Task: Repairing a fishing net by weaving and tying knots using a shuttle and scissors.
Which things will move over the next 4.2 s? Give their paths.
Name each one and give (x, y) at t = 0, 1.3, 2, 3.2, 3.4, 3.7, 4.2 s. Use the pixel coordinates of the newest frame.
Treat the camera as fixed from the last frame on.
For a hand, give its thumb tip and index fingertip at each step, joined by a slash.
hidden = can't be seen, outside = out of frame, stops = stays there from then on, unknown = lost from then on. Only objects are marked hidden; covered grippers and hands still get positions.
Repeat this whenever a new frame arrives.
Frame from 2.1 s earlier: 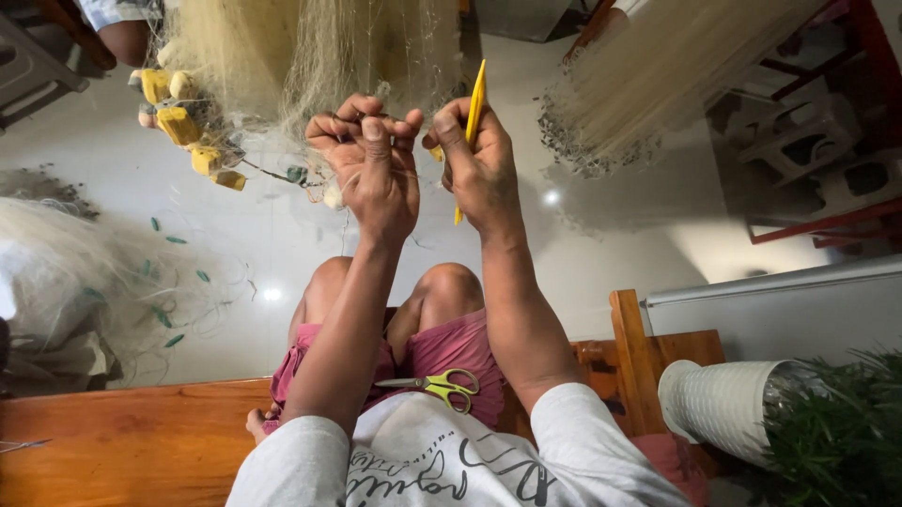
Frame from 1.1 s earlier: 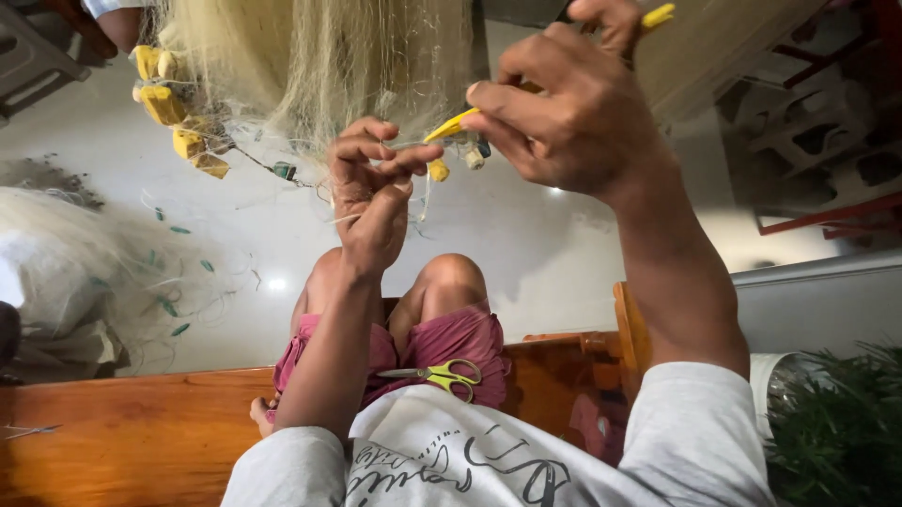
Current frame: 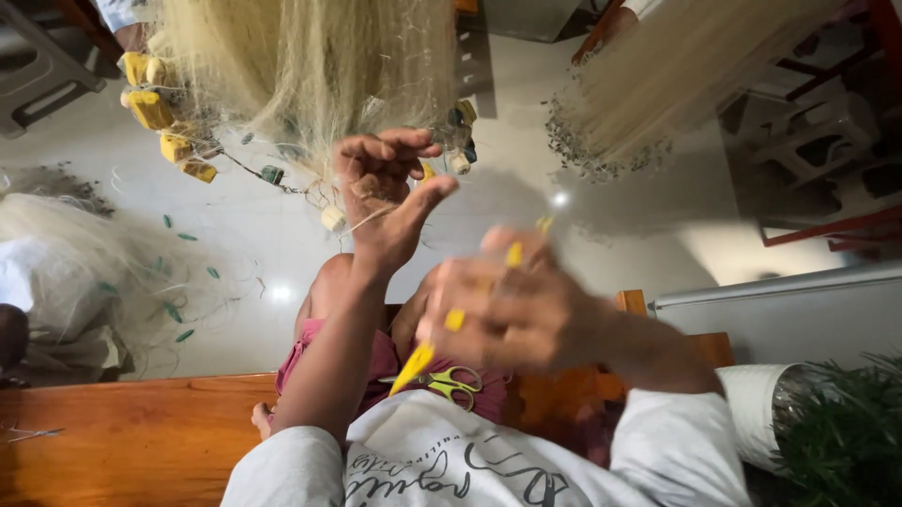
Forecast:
yellow netting shuttle: (469, 304) (477, 170) (398, 370) (421, 373) (410, 375) (387, 370) (413, 361)
pale fishing net with yellow floats: (310, 73) (332, 72) (323, 74) (332, 64) (331, 62) (330, 57) (322, 64)
left hand: (441, 180)/(387, 161) (406, 172)/(401, 163) (404, 179)/(387, 167) (421, 167)/(373, 142) (424, 161)/(364, 142) (414, 133)/(354, 130) (391, 106)/(350, 127)
right hand: (442, 318)/(433, 322) (433, 232)/(421, 231) (371, 410)/(378, 408) (435, 386)/(401, 375) (422, 388)/(383, 377) (409, 366)/(379, 358) (435, 367)/(404, 339)

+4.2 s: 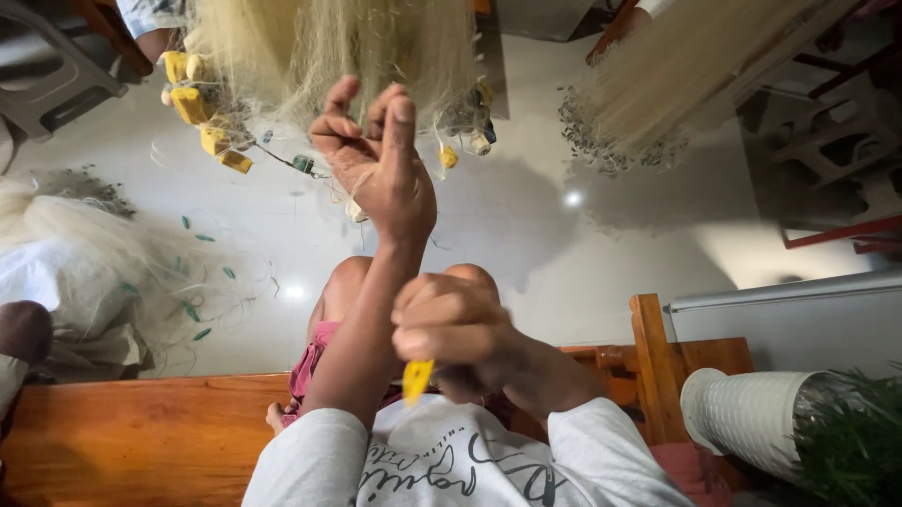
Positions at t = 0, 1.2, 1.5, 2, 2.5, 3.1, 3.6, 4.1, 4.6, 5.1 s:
yellow netting shuttle: (420, 366) (520, 132) (521, 141) (485, 208) (466, 285) (419, 370) (540, 86) (470, 83) (410, 188) (447, 329)
pale fishing net with yellow floats: (331, 70) (339, 93) (341, 91) (344, 83) (325, 81) (307, 87) (301, 84) (323, 60) (334, 64) (337, 83)
left hand: (400, 111)/(359, 132) (448, 177)/(387, 163) (444, 180)/(393, 158) (426, 177)/(390, 153) (424, 175)/(373, 154) (438, 228)/(372, 180) (384, 208)/(363, 165) (364, 142)/(390, 116) (392, 138)/(398, 120) (412, 157)/(380, 145)
right hand: (442, 373)/(411, 344) (479, 111)/(503, 74) (484, 143)/(494, 114) (452, 213)/(439, 206) (479, 280)/(432, 261) (420, 377)/(391, 357) (464, 105)/(444, 103) (449, 106)/(441, 101) (418, 224)/(398, 236) (454, 362)/(445, 375)

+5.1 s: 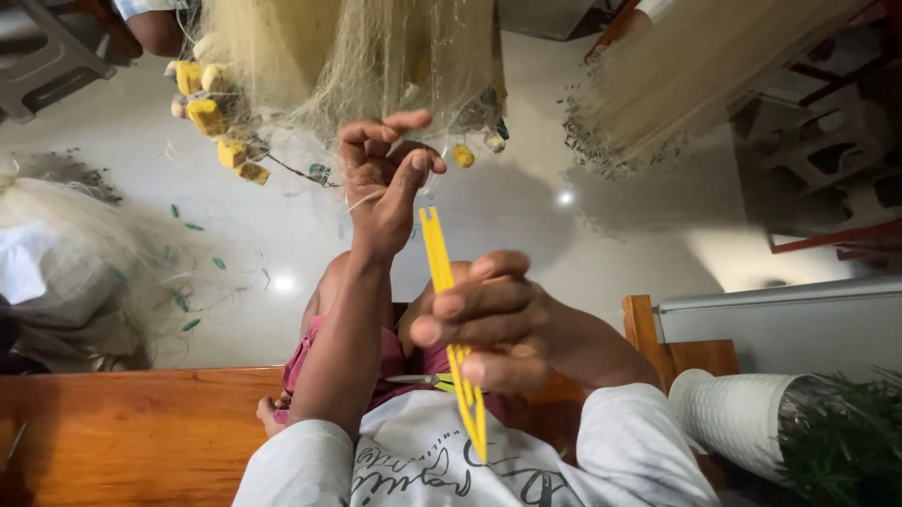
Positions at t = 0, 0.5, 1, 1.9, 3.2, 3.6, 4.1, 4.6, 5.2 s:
yellow netting shuttle: (454, 332) (433, 362) (413, 388) (528, 84) (629, 288) (507, 262) (556, 220) (565, 230) (581, 257)
pale fishing net with yellow floats: (344, 76) (340, 90) (335, 85) (313, 60) (344, 81) (348, 78) (349, 57) (366, 54) (369, 63)
left hand: (417, 154)/(386, 140) (405, 175)/(363, 165) (412, 169)/(368, 165) (345, 140)/(358, 144) (411, 167)/(422, 159) (362, 131)/(407, 139) (381, 111)/(411, 69) (422, 170)/(389, 117) (425, 158)/(427, 135)
right hand: (461, 366)/(451, 379) (443, 401)/(444, 411) (407, 417)/(404, 441) (472, 94)/(440, 112) (607, 311)/(587, 274) (507, 281)/(478, 276) (566, 226)/(548, 213) (579, 239)/(557, 218) (590, 270)/(563, 251)

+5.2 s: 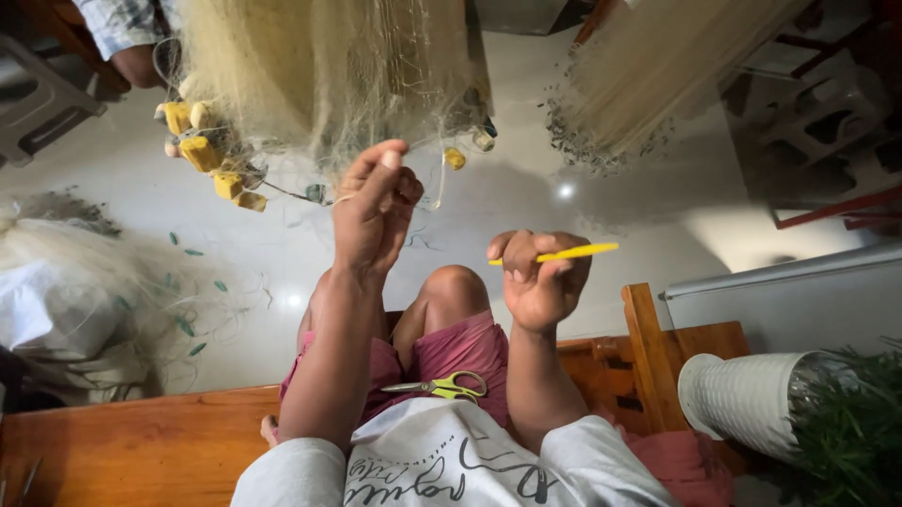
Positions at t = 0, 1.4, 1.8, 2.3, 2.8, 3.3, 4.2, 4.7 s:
yellow netting shuttle: (552, 255) (362, 366) (365, 331) (446, 191) (408, 147) (393, 310) (447, 144) (549, 224)
pale fishing net with yellow floats: (327, 82) (267, 86) (259, 86) (278, 100) (303, 103) (302, 103) (262, 97) (277, 100)
left hand: (393, 169)/(393, 146) (379, 188)/(307, 183) (372, 182)/(295, 183) (377, 195)/(307, 206) (401, 228)/(341, 220) (393, 222)/(330, 205) (348, 195)/(330, 199) (328, 205)/(337, 194)
right hand: (563, 267)/(535, 250) (355, 381)/(325, 363) (349, 349)/(320, 318) (430, 225)/(407, 213) (375, 204)/(338, 170) (383, 350)/(365, 357) (404, 161)/(413, 149) (494, 252)/(504, 216)

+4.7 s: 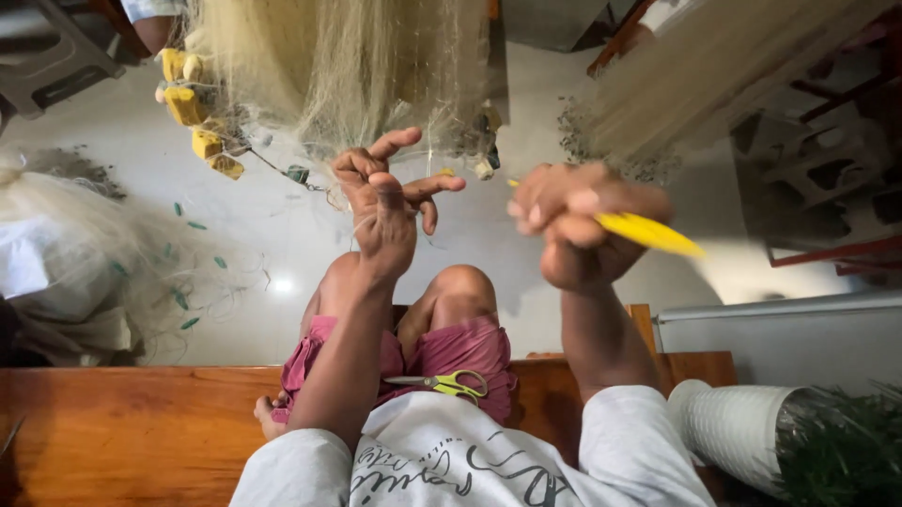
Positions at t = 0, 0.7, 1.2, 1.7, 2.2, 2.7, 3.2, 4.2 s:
yellow netting shuttle: (603, 218) (486, 266) (457, 308) (479, 325) (477, 340) (478, 349) (485, 353) (520, 222)
pale fishing net with yellow floats: (335, 73) (360, 79) (351, 78) (332, 84) (331, 91) (341, 93) (352, 89) (325, 82)
left hand: (372, 183)/(378, 174) (417, 175)/(384, 178) (404, 174)/(383, 176) (395, 187)/(371, 183) (394, 206)/(371, 201) (396, 213)/(370, 205) (400, 208)/(377, 200) (381, 180)/(384, 185)
right hand: (544, 242)/(560, 207) (462, 259)/(444, 242) (434, 298)/(406, 273) (460, 314)/(435, 297) (458, 332)/(432, 316) (461, 341)/(432, 324) (464, 347)/(437, 334) (494, 245)/(477, 195)

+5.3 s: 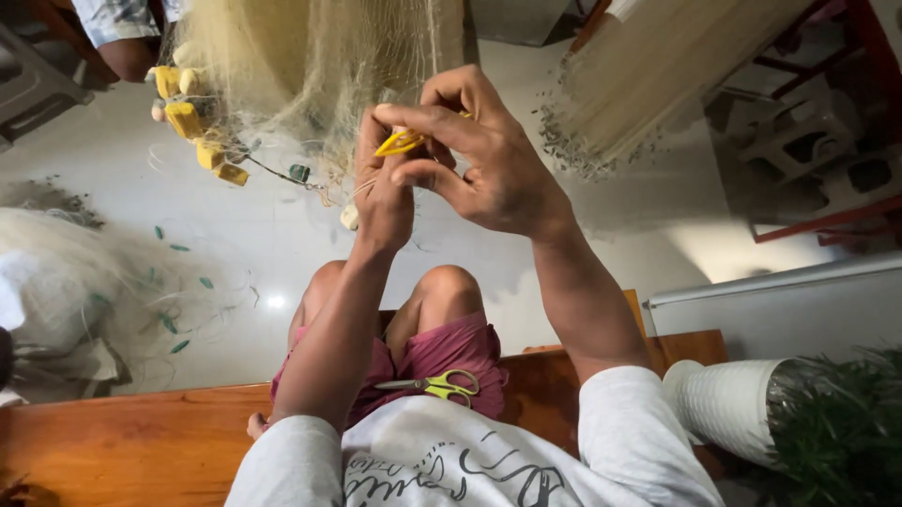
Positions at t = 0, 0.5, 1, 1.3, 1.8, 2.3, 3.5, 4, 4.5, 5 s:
yellow netting shuttle: (420, 134) (689, 94) (533, 306) (495, 350) (443, 324) (479, 255) (441, 178) (496, 358) (479, 348) (464, 230)
pale fishing net with yellow floats: (318, 77) (330, 82) (306, 86) (303, 95) (282, 89) (283, 64) (314, 93) (304, 93) (296, 90) (308, 86)
left hand: (421, 150)/(407, 141) (383, 116)/(385, 126) (361, 141)/(367, 149) (399, 160)/(369, 173) (290, 183)/(303, 188) (328, 166)/(334, 152) (398, 186)/(407, 181) (380, 177)/(397, 186) (327, 172)/(341, 181) (384, 168)/(346, 175)
right hand: (399, 166)/(386, 103) (656, 117)/(602, 107) (525, 293)/(496, 268) (453, 332)/(432, 318) (401, 315)/(378, 300) (453, 276)/(449, 234) (437, 190)/(443, 150) (467, 342)/(469, 351) (481, 358)/(469, 348) (480, 244)/(467, 223)

